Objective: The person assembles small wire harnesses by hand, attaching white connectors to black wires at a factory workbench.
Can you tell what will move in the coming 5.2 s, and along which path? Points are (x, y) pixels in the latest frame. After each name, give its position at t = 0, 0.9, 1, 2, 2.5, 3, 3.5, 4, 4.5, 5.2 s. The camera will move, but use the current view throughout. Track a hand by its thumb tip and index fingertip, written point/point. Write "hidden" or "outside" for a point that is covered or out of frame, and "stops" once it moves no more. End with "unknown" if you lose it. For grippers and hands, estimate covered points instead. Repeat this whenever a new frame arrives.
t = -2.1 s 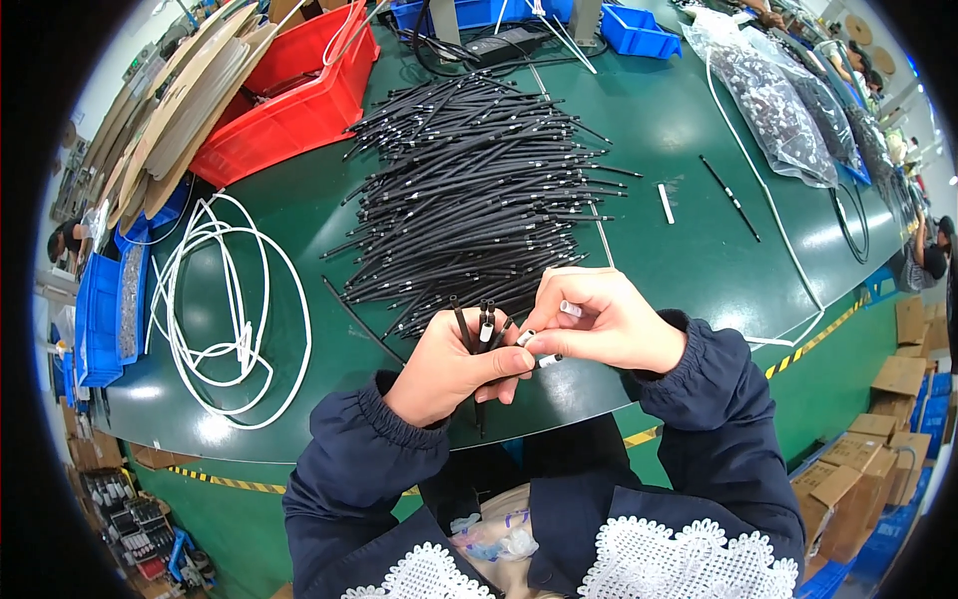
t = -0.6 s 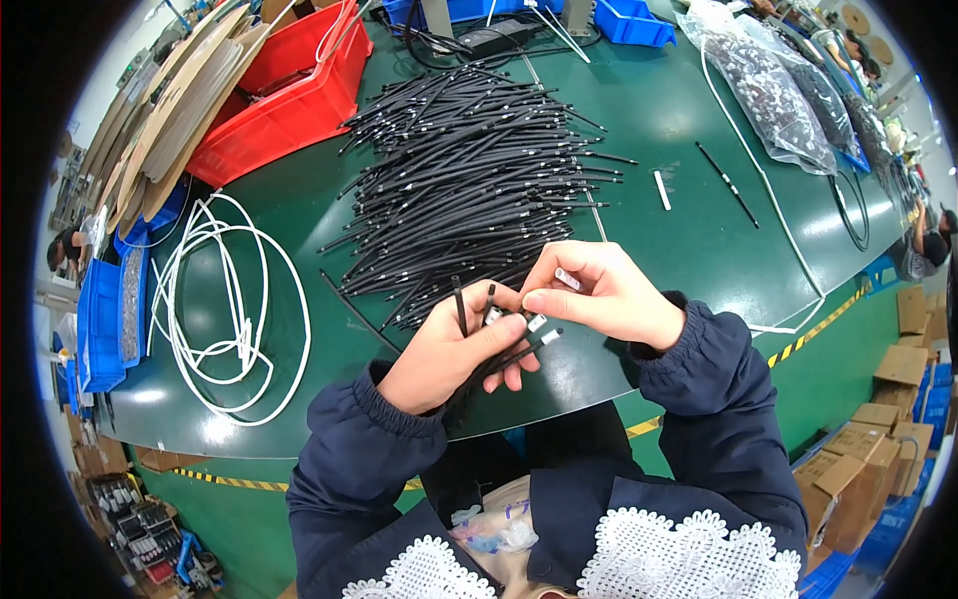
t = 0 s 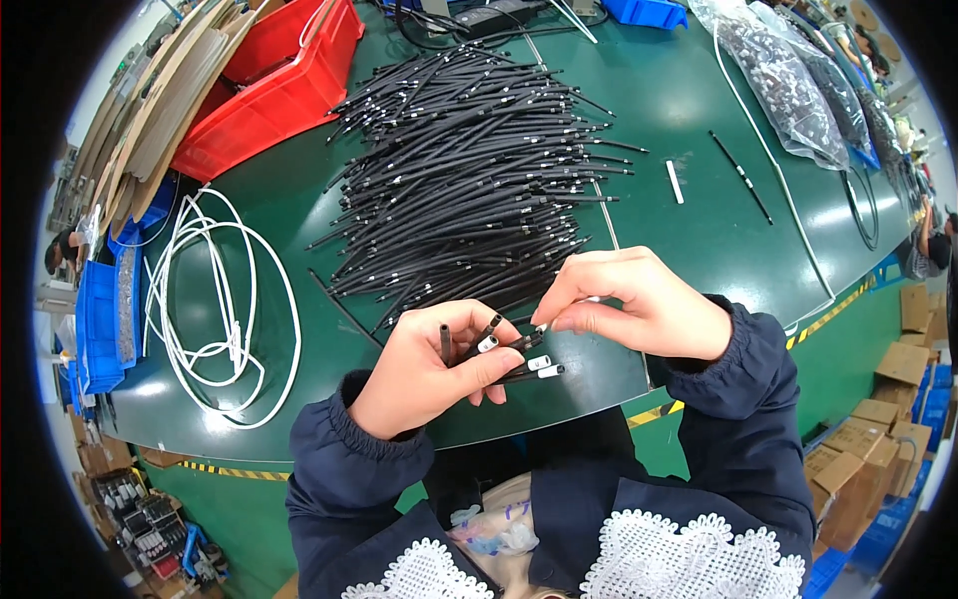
left hand: (514, 357)/(515, 342) (513, 361)/(516, 345) (513, 361)/(516, 344) (519, 362)/(516, 361) (514, 372)/(516, 366) (514, 365)/(518, 350) (509, 350)/(524, 341) (522, 347)/(530, 332) (530, 355)/(532, 349) (533, 361)/(542, 357)
right hand: (564, 319)/(550, 314) (560, 351)/(547, 332) (561, 351)/(546, 332) (546, 357)/(541, 334) (542, 361)/(544, 351) (559, 318)/(545, 303) (565, 328)/(555, 317) (555, 337)/(552, 318) (556, 347)/(562, 328) (563, 320)/(551, 314)

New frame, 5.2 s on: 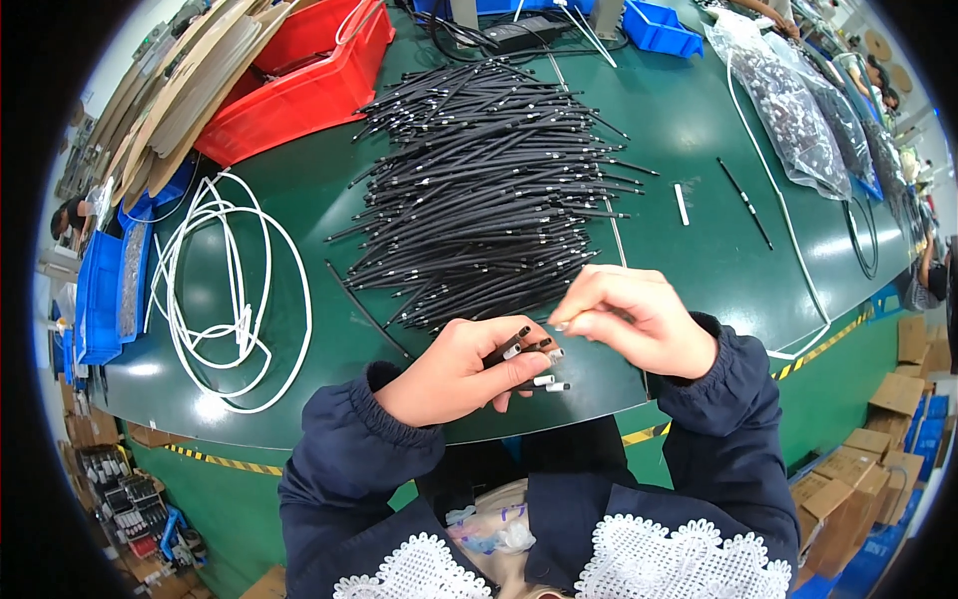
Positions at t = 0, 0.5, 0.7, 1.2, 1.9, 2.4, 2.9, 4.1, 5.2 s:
bundle of black wires with white sleeves: (509, 358) (519, 354) (520, 356) (518, 351) (510, 377) (526, 352) (530, 354) (530, 363) (454, 363)
long white marker sleeve tubing: (828, 323) (826, 322) (826, 323) (827, 321) (831, 323) (831, 326) (819, 317) (830, 326) (852, 380)
left hand: (543, 361)/(551, 359) (535, 353)/(556, 343) (536, 358)/(554, 346) (537, 350)/(543, 342) (538, 364)/(544, 374) (540, 350)/(540, 343) (537, 347)/(544, 351) (542, 341)/(539, 362) (382, 331)/(480, 315)
right hand: (574, 324)/(564, 317) (584, 328)/(572, 324) (579, 337)/(573, 328) (566, 345)/(560, 325) (577, 361)/(578, 356) (582, 326)/(568, 315) (583, 336)/(568, 321) (563, 347)/(559, 329) (562, 374)/(554, 248)

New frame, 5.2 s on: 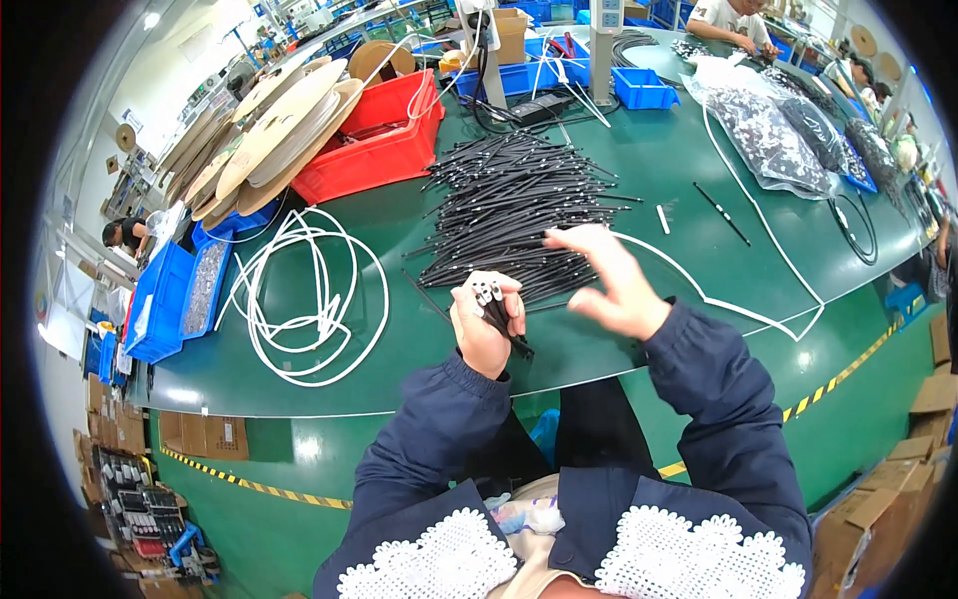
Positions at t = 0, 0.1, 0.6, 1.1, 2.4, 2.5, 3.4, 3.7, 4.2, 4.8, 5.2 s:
bundle of black wires with white sleeves: (495, 313) (499, 314) (514, 313) (526, 318) stops
left hand: (450, 284)/(513, 284) (444, 303)/(516, 288) (541, 331)/(544, 312) (566, 339)/(572, 331) (555, 339)/(562, 336) (551, 339)/(560, 337) (547, 337)/(555, 340) (548, 336)/(553, 337) (552, 341)/(561, 340) (550, 341)/(559, 341) (547, 334)/(560, 336)
right hand: (566, 309)/(554, 231) (517, 356)/(509, 245) (515, 328)/(486, 302) (523, 321)/(487, 296) (542, 311)/(537, 297) (537, 318)/(533, 300) (520, 333)/(496, 307) (514, 330)/(483, 283) (517, 322)/(486, 306) (522, 314)/(495, 304) (525, 308)/(503, 301)

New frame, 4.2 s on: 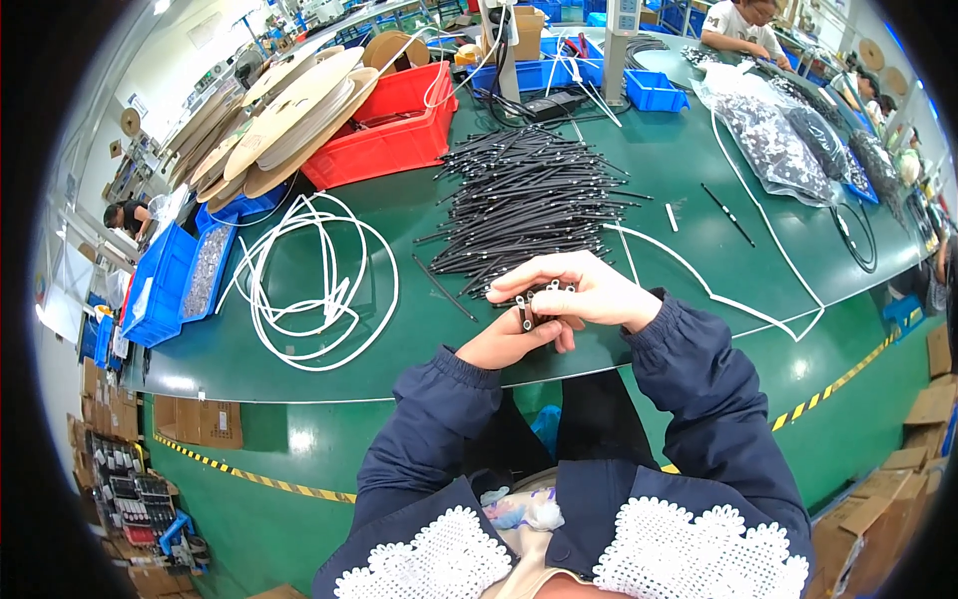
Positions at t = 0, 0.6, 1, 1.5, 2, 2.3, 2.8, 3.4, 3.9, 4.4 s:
left hand: (563, 328)/(571, 328) (560, 329)/(569, 330) (558, 322)/(570, 324) (561, 321)/(573, 314) (564, 327)/(571, 314) (564, 324)/(572, 321) (562, 321)/(573, 309) (558, 317)/(573, 305) (560, 317)/(579, 305) (552, 315)/(559, 311)
right hand: (533, 305)/(501, 289) (538, 297)/(512, 287) (540, 292)/(518, 285) (549, 286)/(537, 277) (549, 308)/(537, 296) (552, 316)/(538, 296) (561, 278)/(559, 268) (567, 283)/(555, 264) (570, 279)/(558, 273) (553, 286)/(542, 275)

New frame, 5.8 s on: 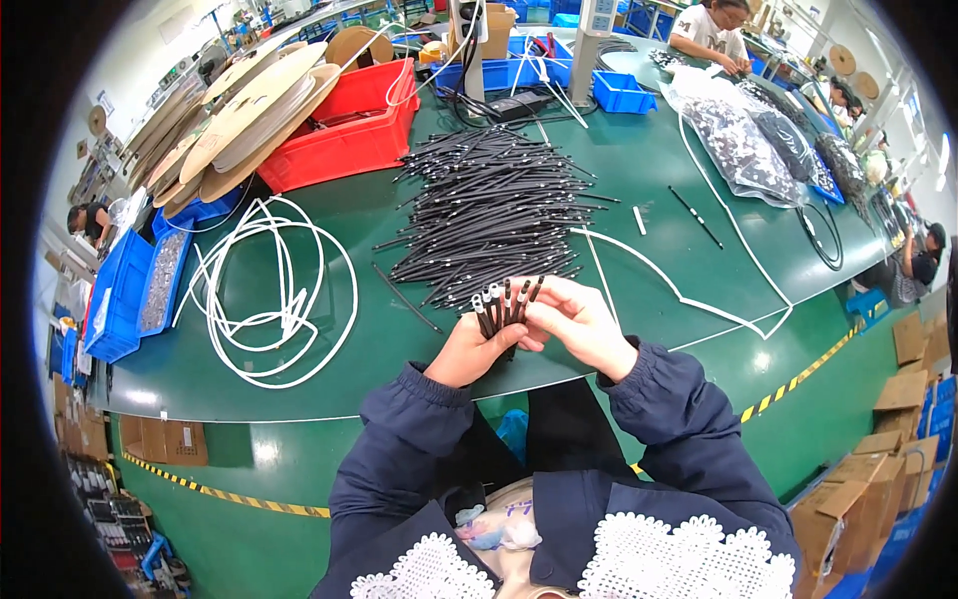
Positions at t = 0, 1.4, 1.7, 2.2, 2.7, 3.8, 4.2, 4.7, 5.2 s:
left hand: (523, 326)/(533, 316) (527, 330)/(539, 326) (529, 335)/(541, 331) (529, 336)/(540, 337) (529, 334)/(539, 328) (534, 328)/(544, 321) (535, 332)/(547, 328) (535, 337)/(544, 336) (524, 336)/(526, 331)
right hand: (528, 305)/(510, 287) (506, 309)/(501, 296) (497, 306)/(474, 287) (495, 316)/(480, 305) (491, 308)/(474, 305) (495, 309)/(508, 304) (505, 324)/(484, 311) (508, 331)/(505, 321) (515, 342)/(501, 262)

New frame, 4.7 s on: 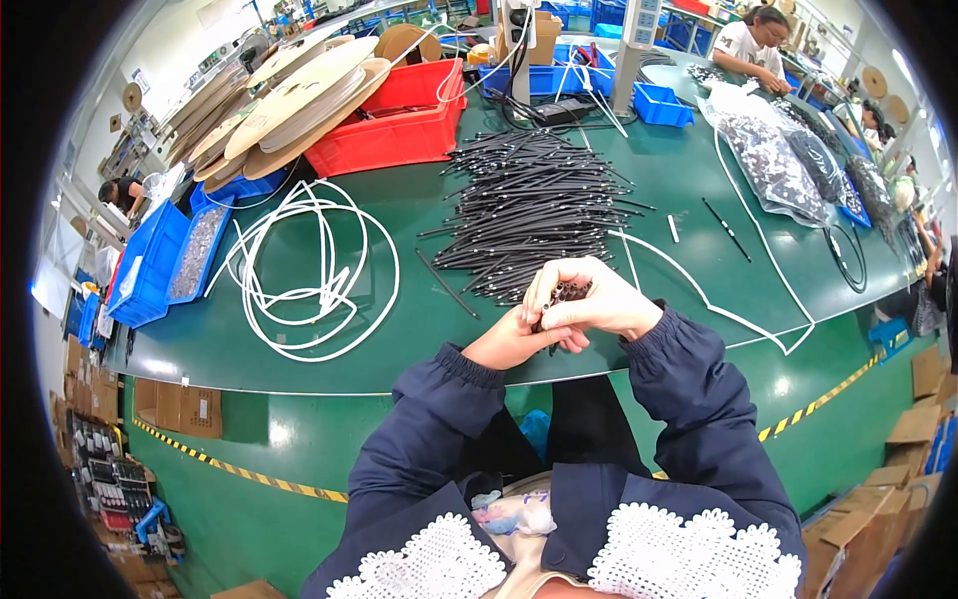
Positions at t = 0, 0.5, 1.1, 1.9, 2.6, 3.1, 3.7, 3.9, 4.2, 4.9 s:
bundle of black wires with white sleeves: (557, 308) (554, 309) (551, 332) (564, 370) (555, 374) (550, 375) (532, 362) (535, 361) (538, 365) (530, 364)
left hand: (569, 330)/(577, 331) (559, 329)/(561, 323) (568, 352)/(558, 349) (584, 391)/(598, 396) (576, 384)/(580, 376) (567, 389)/(567, 377) (555, 371)/(566, 363) (554, 369)/(559, 358) stops
right hand: (546, 319)/(544, 310) (554, 327)/(546, 252) (604, 331)/(611, 317) (631, 343)/(622, 324) (603, 347)/(590, 326) (596, 345)/(578, 335) (569, 351)/(559, 341) (570, 350)/(566, 333) (575, 356)/(579, 344) (571, 352)/(577, 338)

